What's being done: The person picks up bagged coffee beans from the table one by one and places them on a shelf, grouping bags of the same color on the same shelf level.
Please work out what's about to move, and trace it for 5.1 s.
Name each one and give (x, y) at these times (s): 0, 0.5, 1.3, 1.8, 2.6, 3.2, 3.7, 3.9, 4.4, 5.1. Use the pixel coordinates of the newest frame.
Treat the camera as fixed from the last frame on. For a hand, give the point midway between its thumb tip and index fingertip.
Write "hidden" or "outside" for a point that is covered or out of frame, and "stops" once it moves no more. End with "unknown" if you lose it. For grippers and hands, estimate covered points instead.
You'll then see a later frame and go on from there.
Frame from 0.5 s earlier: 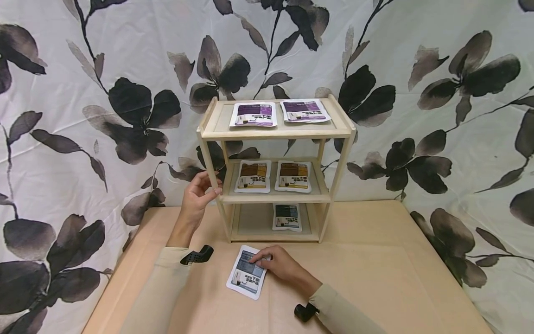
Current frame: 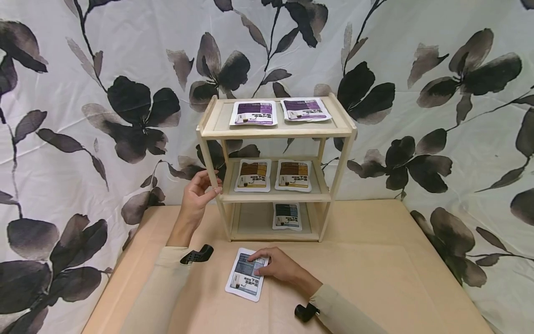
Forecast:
gray and white coffee bag: (247, 274) (253, 276) (255, 277) (257, 263) (261, 240) (261, 228) (260, 225) (260, 223) (258, 221) (257, 217)
right hand: (257, 269) (258, 263) (260, 265) (264, 253) (272, 230) (274, 220) (272, 217) (272, 215) (272, 214) (273, 210)

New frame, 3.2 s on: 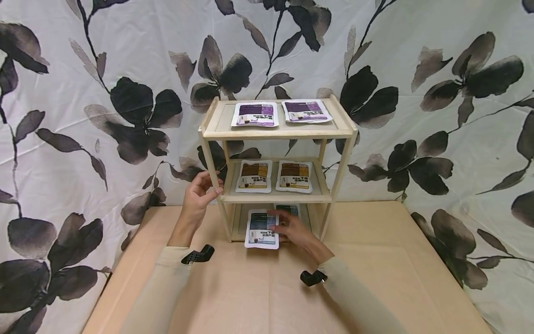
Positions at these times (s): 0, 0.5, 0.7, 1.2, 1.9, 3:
gray and white coffee bag: (262, 229) (261, 226) (261, 224) (259, 222) (258, 218) (255, 215)
right hand: (274, 221) (273, 218) (273, 216) (273, 215) (273, 211) (270, 208)

